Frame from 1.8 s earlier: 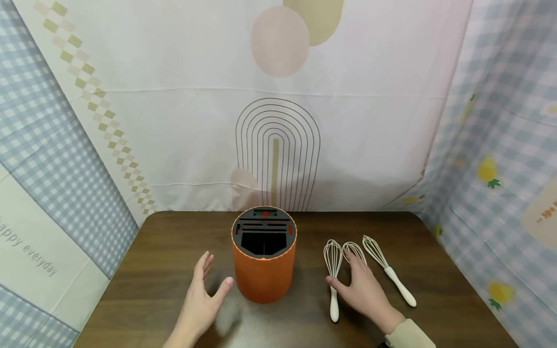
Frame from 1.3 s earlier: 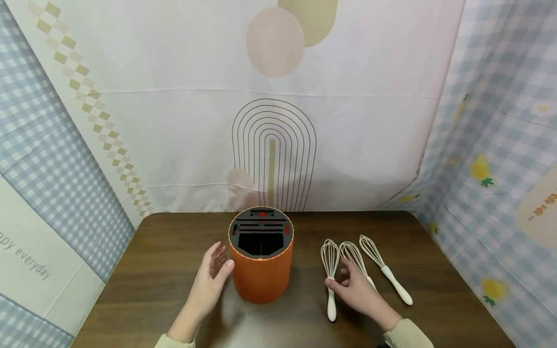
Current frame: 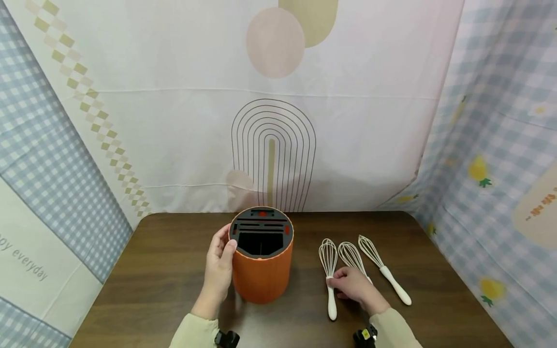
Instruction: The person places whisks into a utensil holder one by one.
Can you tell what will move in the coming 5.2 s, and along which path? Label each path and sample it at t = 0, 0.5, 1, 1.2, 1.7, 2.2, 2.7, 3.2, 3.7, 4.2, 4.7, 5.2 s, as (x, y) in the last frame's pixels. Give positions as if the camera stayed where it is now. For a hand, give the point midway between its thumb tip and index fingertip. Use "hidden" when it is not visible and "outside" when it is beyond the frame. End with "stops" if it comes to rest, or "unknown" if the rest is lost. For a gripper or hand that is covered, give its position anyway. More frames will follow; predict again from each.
white whisk: (330, 278) (329, 276) (329, 273) (327, 262) (322, 248) (323, 234) (312, 221) (290, 221) (288, 218) (281, 218) (274, 224) (270, 229)
right hand: (332, 281) (331, 280) (330, 275) (328, 265) (322, 251) (322, 237) (311, 220) (290, 220) (287, 217) (281, 214) (277, 218) (276, 219)

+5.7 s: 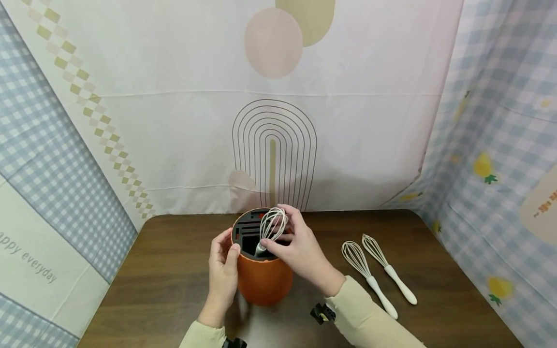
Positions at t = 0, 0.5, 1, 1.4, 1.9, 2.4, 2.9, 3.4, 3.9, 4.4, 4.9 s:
white whisk: (268, 234) (265, 236) (259, 245) stops
white whisk: (369, 276) (369, 276) (369, 276) (369, 276) (369, 276) (369, 276) (369, 276) (369, 276) (367, 277) (363, 276) (358, 258)
right hand: (272, 224) (270, 227) (271, 230) (290, 230) (339, 242) (365, 257) (370, 268) (370, 276) (372, 282) (367, 282) (359, 263)

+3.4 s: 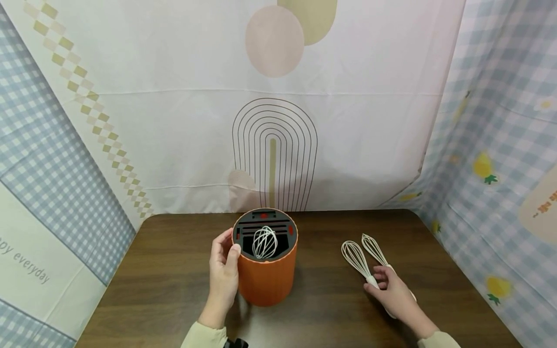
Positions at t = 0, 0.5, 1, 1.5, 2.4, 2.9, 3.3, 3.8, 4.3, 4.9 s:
white whisk: (369, 276) (369, 277) (366, 276) (362, 259) (342, 229) (324, 217) (316, 214) (284, 223) (269, 227) (268, 225)
right hand: (370, 276) (372, 282) (367, 282) (359, 263) (336, 233) (320, 222) (313, 220) (285, 230) (271, 233) (271, 232)

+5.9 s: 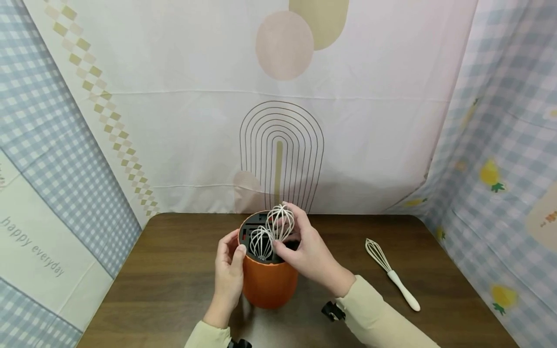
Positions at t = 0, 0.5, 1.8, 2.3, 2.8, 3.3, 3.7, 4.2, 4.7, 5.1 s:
white whisk: (279, 230) (278, 235) (278, 246) stops
right hand: (280, 223) (276, 232) (312, 239) (347, 249) (375, 258) (392, 264) (392, 271) (393, 282) (394, 287) (392, 280)

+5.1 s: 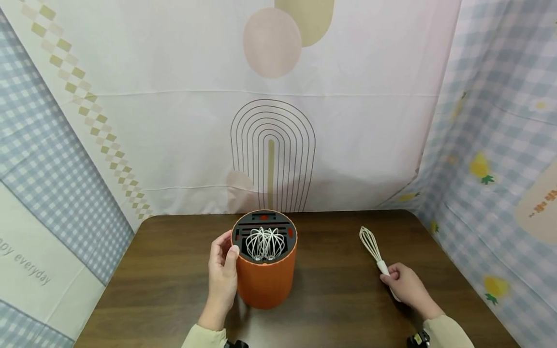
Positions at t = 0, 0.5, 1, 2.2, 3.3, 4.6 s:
white whisk with narrow head: (380, 261) (373, 245) (365, 229) (320, 208) (290, 215) (280, 227)
right hand: (386, 275) (375, 255) (364, 239) (316, 215) (288, 222) (286, 219)

